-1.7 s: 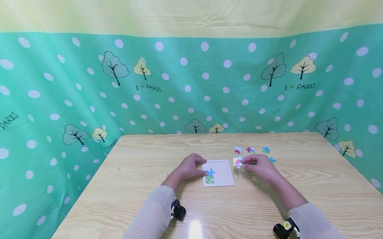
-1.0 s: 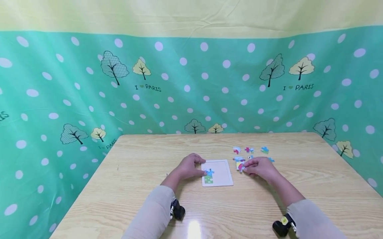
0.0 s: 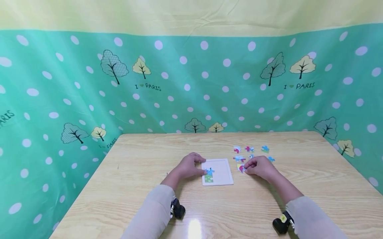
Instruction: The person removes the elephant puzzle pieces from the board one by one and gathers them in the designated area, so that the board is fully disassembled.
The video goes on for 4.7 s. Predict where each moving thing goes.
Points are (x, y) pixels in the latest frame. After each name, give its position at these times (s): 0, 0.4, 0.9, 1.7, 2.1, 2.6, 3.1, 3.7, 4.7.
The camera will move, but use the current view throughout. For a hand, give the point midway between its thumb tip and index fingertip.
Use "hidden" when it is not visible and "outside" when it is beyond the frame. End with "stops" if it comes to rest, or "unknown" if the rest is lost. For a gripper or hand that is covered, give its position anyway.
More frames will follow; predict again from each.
blue puzzle piece: (209, 172) (209, 172) (209, 172) (209, 172) (209, 172) (209, 172) (209, 172) (209, 171) (225, 166)
right hand: (245, 172) (244, 170) (235, 165) (217, 165) (213, 168) (210, 173) (210, 172) (210, 171) (228, 166)

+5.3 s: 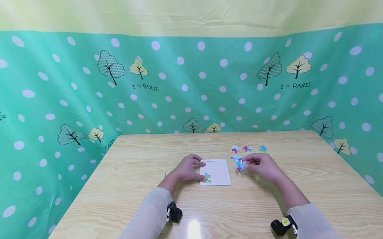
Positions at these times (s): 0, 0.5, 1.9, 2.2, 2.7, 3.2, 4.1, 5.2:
blue puzzle piece: (240, 164) (251, 164) (253, 168) stops
right hand: (243, 165) (253, 165) (257, 168) (257, 166) (252, 162) (239, 160) (213, 168) (205, 178)

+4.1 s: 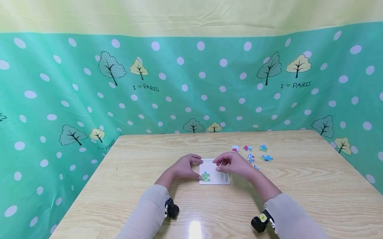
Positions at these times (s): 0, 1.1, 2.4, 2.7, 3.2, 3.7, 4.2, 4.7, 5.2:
green puzzle piece: (206, 177) (206, 177) (212, 175) (217, 172) (227, 169) (241, 167) (254, 166) (266, 167) (269, 168)
right hand: (213, 167) (206, 178) (212, 170) (217, 168) (228, 165) (241, 164) (255, 163) (267, 165) (268, 170)

